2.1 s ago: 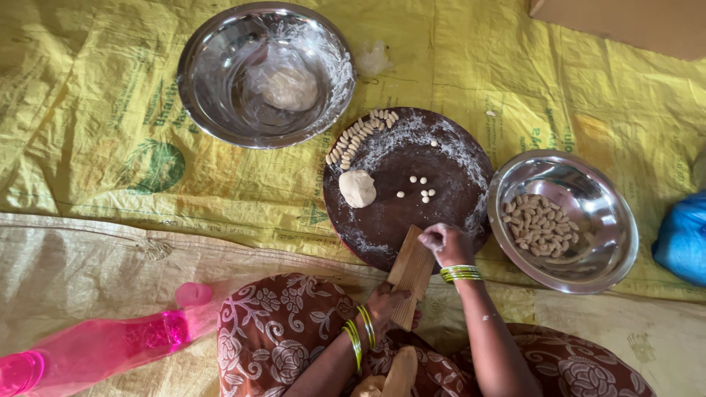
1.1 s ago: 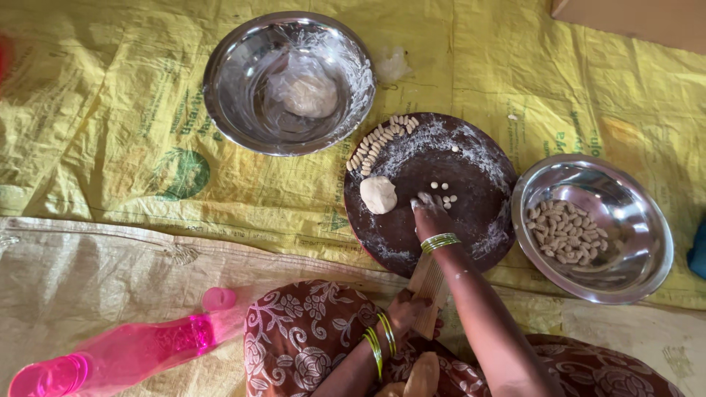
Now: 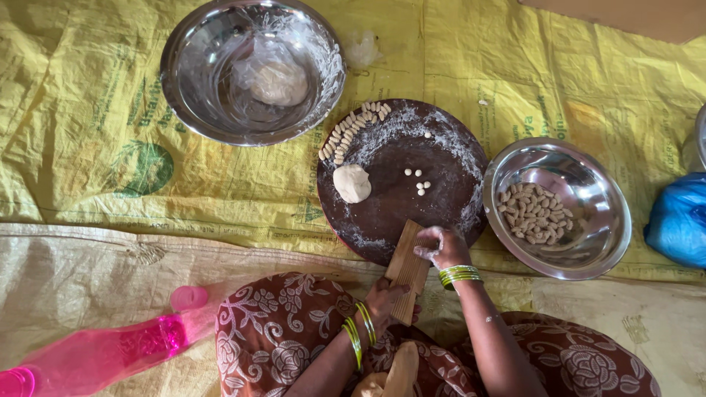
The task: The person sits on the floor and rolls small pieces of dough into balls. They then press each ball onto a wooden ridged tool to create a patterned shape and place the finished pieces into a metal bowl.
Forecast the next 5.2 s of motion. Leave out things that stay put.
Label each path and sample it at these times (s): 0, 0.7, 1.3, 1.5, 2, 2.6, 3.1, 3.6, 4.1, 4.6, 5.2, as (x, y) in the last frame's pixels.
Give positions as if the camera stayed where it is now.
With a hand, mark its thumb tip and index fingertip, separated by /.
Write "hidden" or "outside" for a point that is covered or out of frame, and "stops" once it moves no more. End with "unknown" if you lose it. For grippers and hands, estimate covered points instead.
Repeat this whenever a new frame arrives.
small dough ball: (419, 247) (423, 233) (426, 230) (489, 212) hidden hidden hidden hidden hidden hidden hidden
small dough ball: (421, 192) (421, 192) (421, 192) (421, 192) (420, 191) (421, 250) (419, 249) (422, 233) (429, 228) (519, 209) hidden
right hand: (413, 252)/(421, 237) (418, 230)/(426, 223) (422, 228)/(428, 224) (489, 212)/(494, 206) (417, 201)/(416, 187) (420, 252)/(423, 246) (416, 250)/(422, 245) (418, 232)/(428, 225) (432, 219)/(439, 224) (510, 207)/(516, 200) (430, 197)/(433, 193)

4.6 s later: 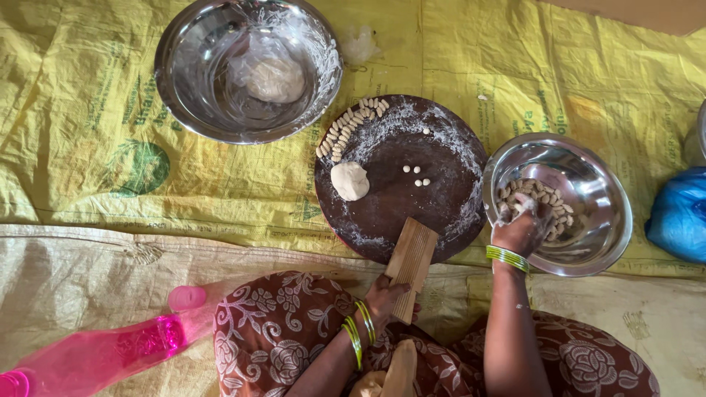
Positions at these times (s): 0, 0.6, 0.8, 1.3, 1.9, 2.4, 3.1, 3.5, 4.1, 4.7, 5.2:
small dough ball: (426, 182) (431, 185) (434, 208) (421, 245) (416, 243) (420, 228) (525, 204) hidden hidden hidden hidden
small dough ball: (418, 183) (418, 183) (418, 183) (418, 183) (418, 183) (418, 183) (418, 183) (416, 183) (425, 238) (419, 247) (421, 238)
right hand: (508, 203)/(514, 196) (427, 193)/(430, 189) (431, 209)/(433, 206) (418, 248)/(419, 243) (412, 247)/(419, 238) (423, 223)/(425, 221) (505, 210)/(515, 198) (418, 194)/(412, 183) (426, 242)/(428, 236) (415, 248)/(422, 242) (418, 237)/(428, 227)

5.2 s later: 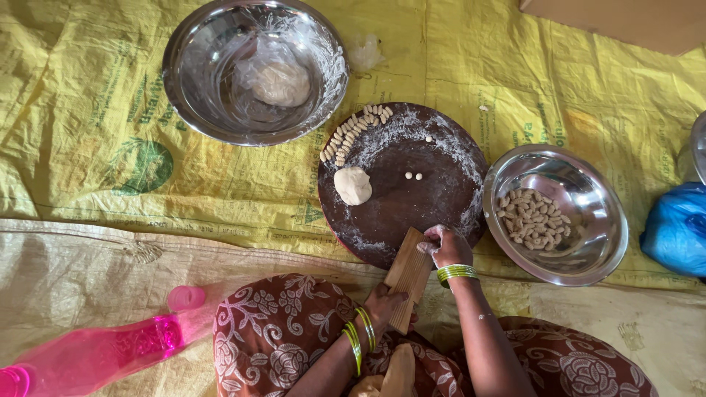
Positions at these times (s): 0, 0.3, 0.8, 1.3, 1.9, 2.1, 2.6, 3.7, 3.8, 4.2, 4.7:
small dough ball: (421, 246) (427, 240) (427, 237) (437, 225) hidden hidden hidden hidden hidden hidden hidden
small dough ball: (419, 176) (419, 176) (419, 176) (419, 176) (418, 187) (430, 208) (427, 249) (420, 242) (421, 239) (420, 234) (473, 219)
right hand: (418, 245)/(428, 235) (423, 238)/(431, 236) (425, 237)/(433, 235) (436, 226)/(443, 220) (420, 197)/(419, 191) (430, 214)/(427, 212) (429, 250)/(431, 244) (416, 239)/(425, 237) (418, 236)/(427, 234) (422, 230)/(431, 234) (475, 213)/(482, 203)

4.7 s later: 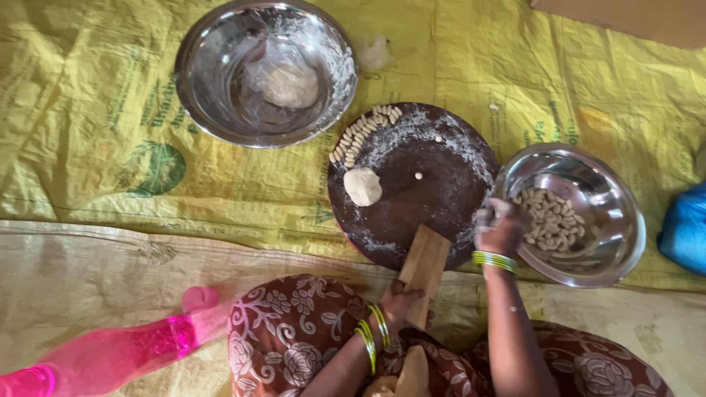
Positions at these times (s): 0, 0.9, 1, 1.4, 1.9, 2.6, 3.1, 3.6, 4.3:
ridged wooden board: (421, 276) (419, 270) (418, 271) (416, 269) (416, 270) (418, 274) (421, 273) (416, 259) (422, 267)
small dough ball: (418, 176) (433, 244) (430, 246) (424, 249) (425, 237) (428, 232) (524, 208) hidden hidden
small dough ball: (438, 139) (438, 139) (438, 139) (438, 139) (438, 139) (438, 139) (438, 139) (437, 146) (452, 226)
right hand: (488, 209)/(495, 199) (433, 247)/(435, 242) (429, 248)/(432, 243) (421, 253)/(425, 246) (423, 236)/(431, 221) (430, 230)/(435, 227) (513, 203)/(530, 192) (436, 177)/(437, 138) (449, 226)/(454, 221)

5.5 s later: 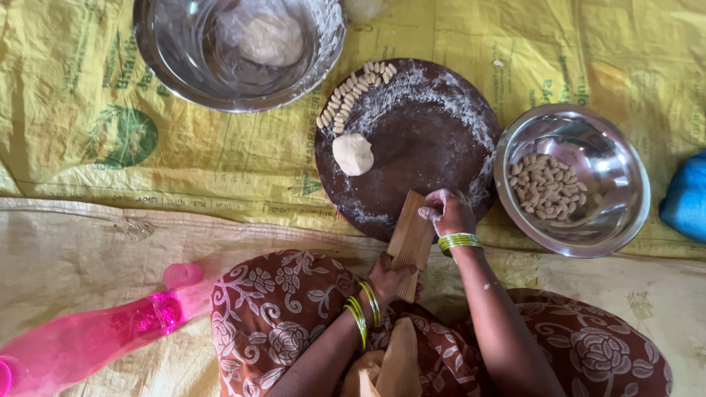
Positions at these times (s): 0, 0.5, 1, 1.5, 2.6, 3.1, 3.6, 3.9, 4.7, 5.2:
ridged wooden board: (409, 245) (411, 245) (410, 246) (398, 238) (385, 235) hidden hidden hidden hidden hidden
steel bowl of shaped dough pieces: (571, 181) (571, 181) (571, 181) (571, 181) (533, 181) (461, 227) stops
ridged dough piece: hidden hidden hidden hidden hidden hidden hidden (439, 219) (545, 212) (514, 214)
left hand: (415, 267)/(408, 255) (414, 266)/(410, 256) (413, 267)/(408, 257) (407, 264)/(402, 249) (384, 249)/(355, 243) (383, 243)/(374, 234) (368, 231)/(370, 228) (352, 231)/(351, 228) stops
right hand: (419, 210)/(431, 200) (430, 195)/(435, 194) (428, 200)/(435, 198) (631, 190)/(644, 188) (584, 218)/(584, 228) (523, 218)/(534, 218) (511, 197)/(511, 191) (444, 231)/(436, 218) (557, 189)/(552, 191) (521, 197)/(519, 189)

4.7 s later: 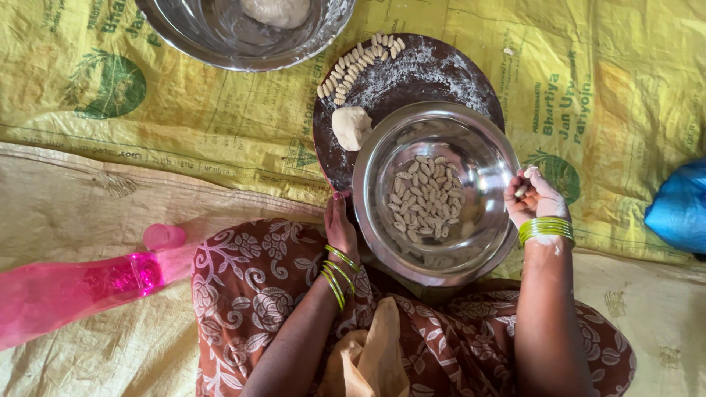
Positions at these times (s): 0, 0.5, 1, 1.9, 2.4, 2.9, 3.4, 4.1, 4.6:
ridged dough piece: (521, 191) (492, 191) (453, 192) hidden hidden hidden hidden hidden hidden
left hand: (333, 195)/(335, 194) (331, 194)/(336, 190) (333, 194)/(344, 194) (334, 198)/(338, 197) (332, 199)/(335, 199) (333, 199)/(342, 195) (332, 199)/(334, 197) (361, 199)/(360, 192) (362, 198)/(339, 197)
right hand: (535, 169)/(530, 171) (500, 174)/(500, 167) (472, 191)/(469, 181) (463, 174)/(465, 164) (448, 186)/(451, 181) (445, 179)/(435, 159) (444, 172)/(449, 166) (410, 185)/(413, 151) (415, 183)/(412, 168)

